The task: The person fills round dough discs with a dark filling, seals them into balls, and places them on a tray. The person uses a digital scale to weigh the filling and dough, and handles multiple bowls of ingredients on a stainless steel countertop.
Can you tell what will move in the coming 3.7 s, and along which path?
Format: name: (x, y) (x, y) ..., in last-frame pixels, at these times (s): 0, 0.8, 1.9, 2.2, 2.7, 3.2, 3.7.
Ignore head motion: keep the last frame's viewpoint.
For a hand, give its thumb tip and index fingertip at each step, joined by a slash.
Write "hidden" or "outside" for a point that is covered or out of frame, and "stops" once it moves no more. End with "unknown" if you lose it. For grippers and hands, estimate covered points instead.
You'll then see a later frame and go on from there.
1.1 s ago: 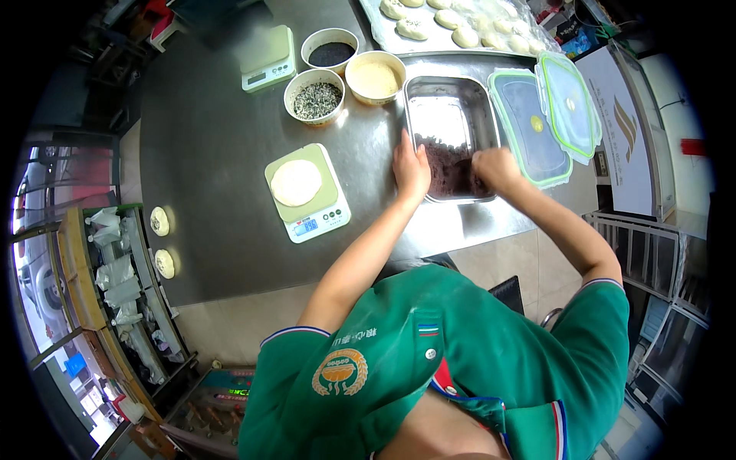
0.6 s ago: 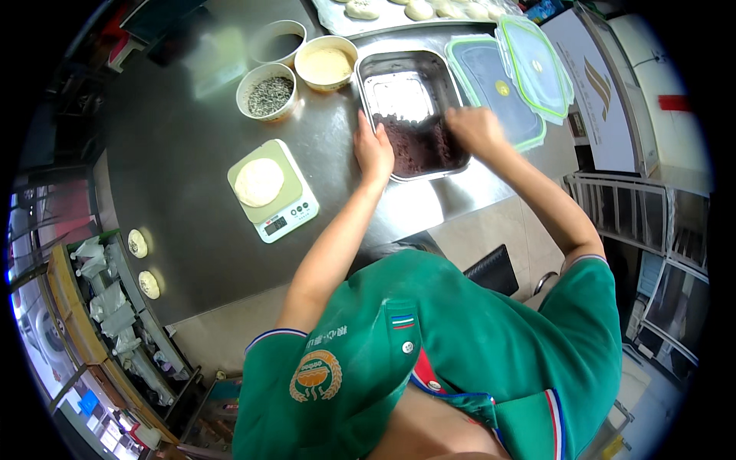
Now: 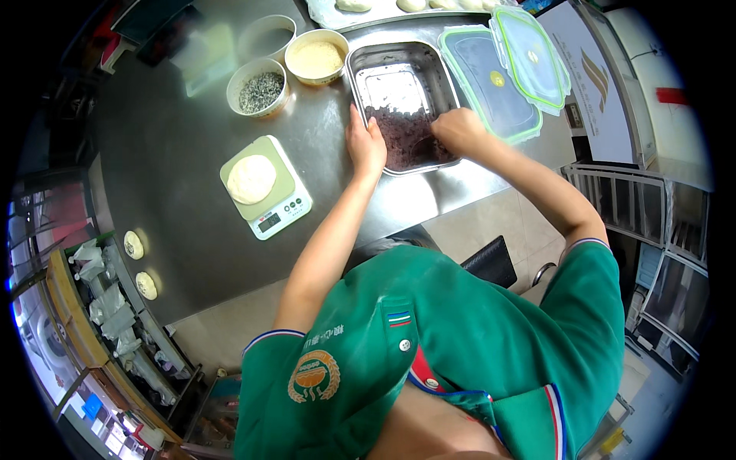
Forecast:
thin metal filling spatula: hidden (443, 117) (411, 119) (402, 97) (416, 119) (421, 140) (415, 168)
left hand: (372, 121)/(352, 106) (377, 121)/(353, 107) (370, 119)/(350, 106) (373, 119)/(355, 105) (372, 120)/(355, 106) (377, 121)/(356, 106) (271, 172)/(255, 146)
right hand: (448, 134)/(452, 137) (471, 130)/(455, 108) (427, 125)/(426, 117) (413, 108)/(403, 93) (434, 139)/(418, 116) (436, 163)/(426, 138) (334, 204)/(325, 167)

